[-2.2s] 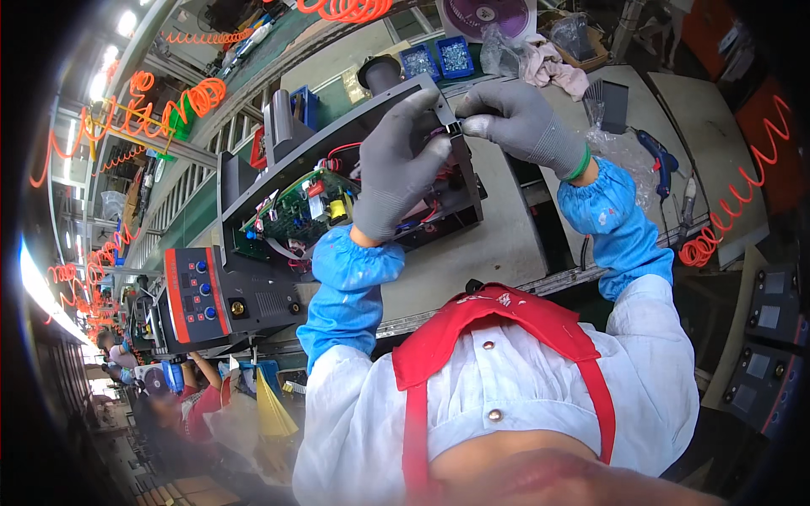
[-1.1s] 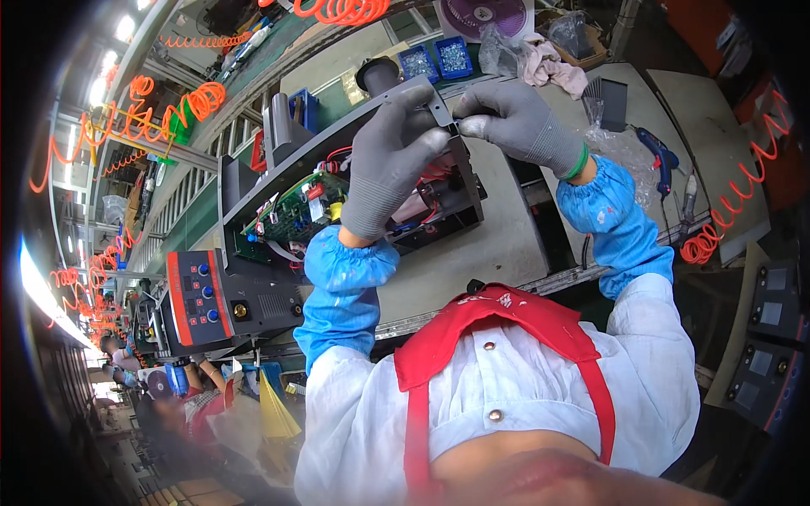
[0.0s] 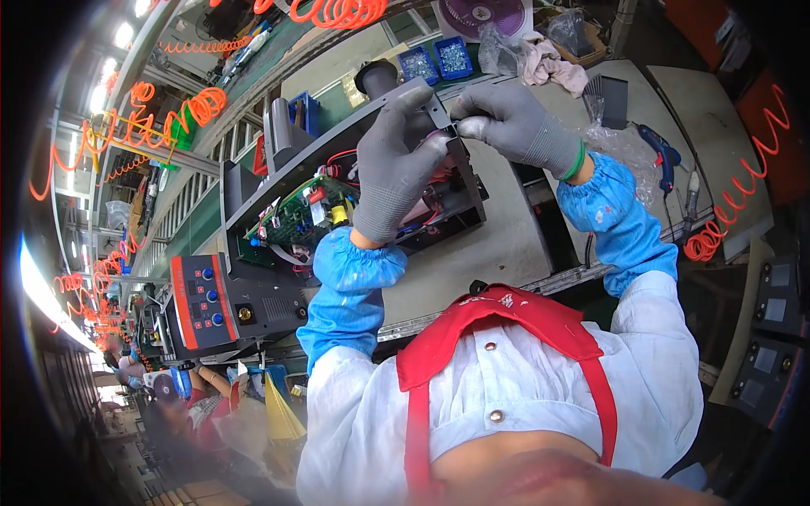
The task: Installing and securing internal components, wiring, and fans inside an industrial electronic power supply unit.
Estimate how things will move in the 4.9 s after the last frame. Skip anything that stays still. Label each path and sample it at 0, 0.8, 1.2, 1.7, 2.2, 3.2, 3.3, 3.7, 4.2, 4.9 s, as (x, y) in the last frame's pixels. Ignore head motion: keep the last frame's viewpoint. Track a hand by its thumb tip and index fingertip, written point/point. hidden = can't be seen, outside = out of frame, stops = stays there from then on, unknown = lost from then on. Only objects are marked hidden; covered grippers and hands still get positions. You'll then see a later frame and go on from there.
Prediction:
left hand: (439, 139)/(424, 94) (441, 144)/(433, 94) (438, 142)/(427, 101) (442, 141)/(423, 96) (436, 144)/(436, 102) (419, 148)/(415, 103) (420, 148)/(410, 101) (418, 142)/(403, 99) (420, 148)/(413, 106) (422, 140)/(411, 98)

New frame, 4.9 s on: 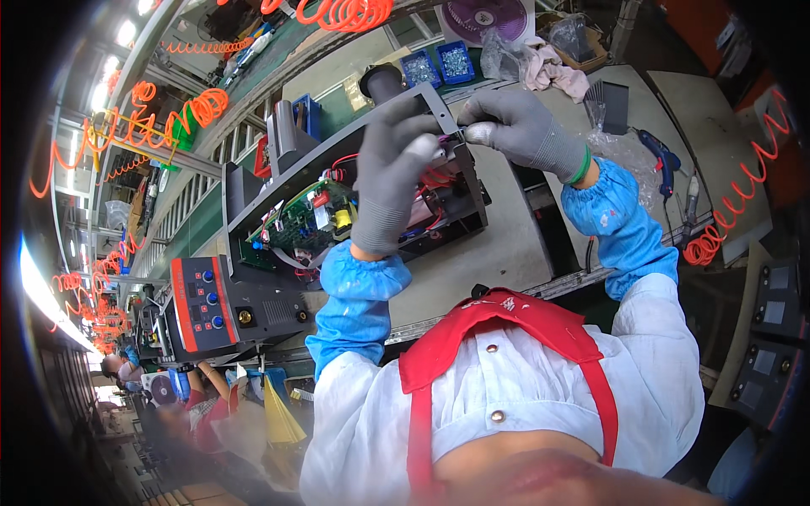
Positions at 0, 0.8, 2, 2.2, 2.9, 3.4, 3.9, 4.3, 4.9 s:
yellow-green needle-nose pliers: hidden hidden (332, 375) (332, 375) (332, 374) (381, 299) (466, 191) (462, 174) (472, 150)
left hand: (428, 143)/(417, 101) (446, 144)/(426, 106) (258, 347)/(245, 338) (333, 402)/(333, 401) (345, 378)/(347, 381) (408, 315)/(404, 303) (348, 95)/(359, 52) (455, 90)/(498, 78) (462, 90)/(495, 84)
right hand: (470, 137)/(468, 124) (469, 134)/(469, 124) (455, 154)/(466, 121) (456, 159)/(463, 120) (489, 135)/(507, 113) (408, 357)/(396, 325) (437, 250)/(436, 230) (413, 203)/(429, 178) (425, 157)/(431, 157)

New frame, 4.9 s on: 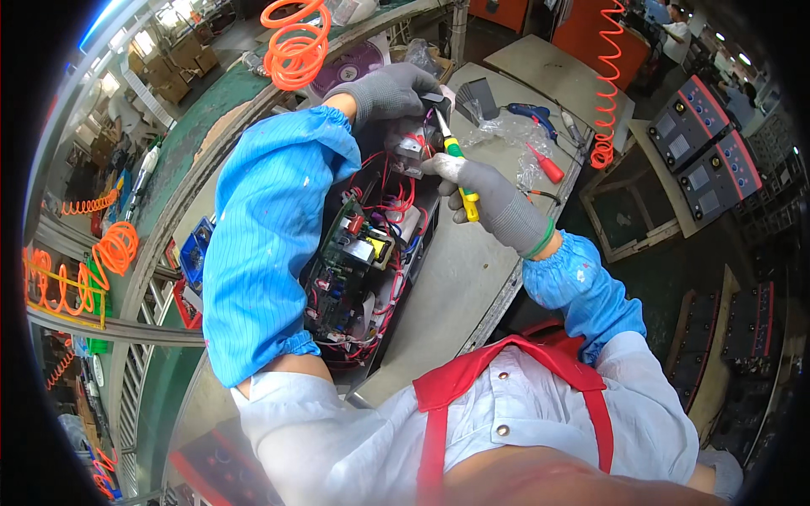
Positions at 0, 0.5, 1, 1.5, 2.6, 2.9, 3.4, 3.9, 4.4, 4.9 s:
right hand: (440, 161)/(425, 171) (442, 158)/(420, 169) (458, 164)/(428, 175) (446, 148)/(423, 166) (451, 147)/(419, 164) (463, 157)/(417, 157) (446, 156)/(422, 170) (437, 139)/(414, 161) (443, 136)/(418, 166) (436, 143)/(415, 163)

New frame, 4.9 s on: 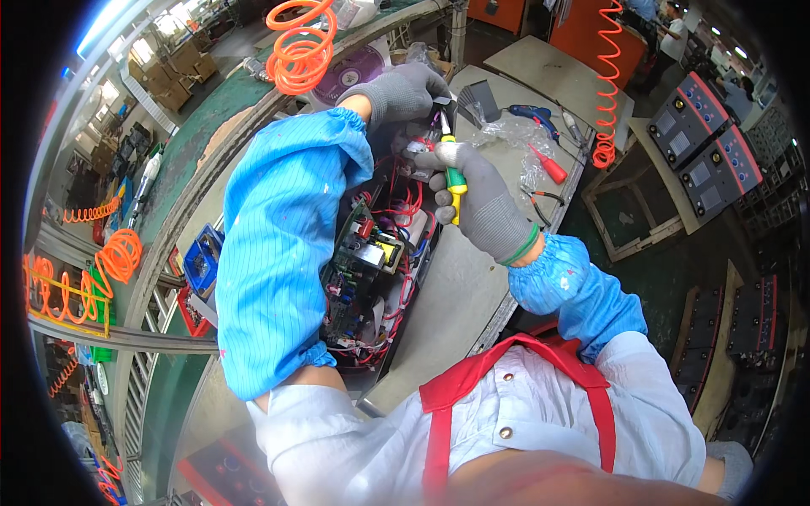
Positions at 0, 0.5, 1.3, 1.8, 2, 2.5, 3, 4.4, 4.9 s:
yellow-green needle-nose pliers: (451, 154) (453, 161) (446, 154) (453, 157) (451, 154) (456, 161) (479, 186) (442, 473) (442, 473)
left hand: (426, 107)/(446, 99) (427, 108)/(444, 100) (425, 107)/(446, 98) (426, 107)/(440, 102) (426, 107)/(440, 103) (423, 111)/(441, 105) (404, 98)/(396, 74) outside outside
right hand: (445, 146)/(424, 167) (457, 162)/(422, 165) (439, 148)/(419, 159) (456, 142)/(420, 156) (458, 142)/(419, 153) (468, 164)/(422, 157) (481, 226)/(463, 209) (468, 382)/(456, 375) (464, 320)/(449, 303)

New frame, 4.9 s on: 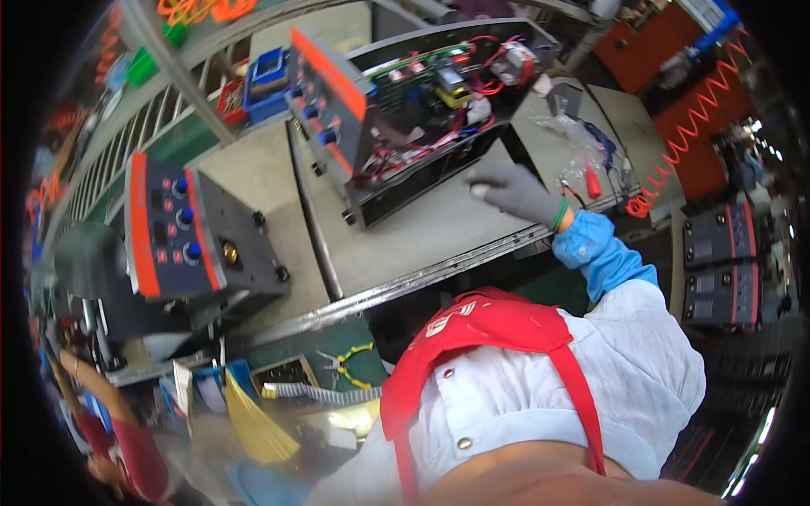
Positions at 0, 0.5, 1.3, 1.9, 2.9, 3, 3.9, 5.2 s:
small white plastic connector: hidden hidden (480, 88) (499, 46) (503, 42) (502, 42) (512, 41) (511, 42)
left hand: (166, 390)/(161, 385) (167, 409)/(159, 406) (487, 88)/(468, 81) (504, 49)/(486, 37) (508, 45)/(488, 24) (507, 45)/(487, 25) (521, 48)/(503, 31) (514, 42)/(503, 37)
right hand: (476, 195)/(470, 180) (545, 51)/(531, 36) (533, 45)/(528, 38) (535, 46)/(529, 41) (530, 47)/(524, 43) stops

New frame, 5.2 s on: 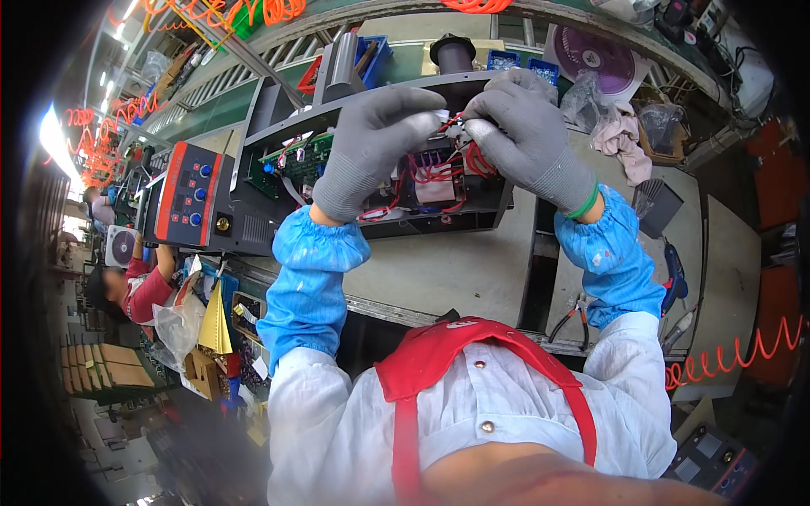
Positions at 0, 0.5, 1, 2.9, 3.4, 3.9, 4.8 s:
small white plastic connector: (439, 116) (440, 116) (441, 114) (446, 117) (452, 120) (457, 119) (449, 112)

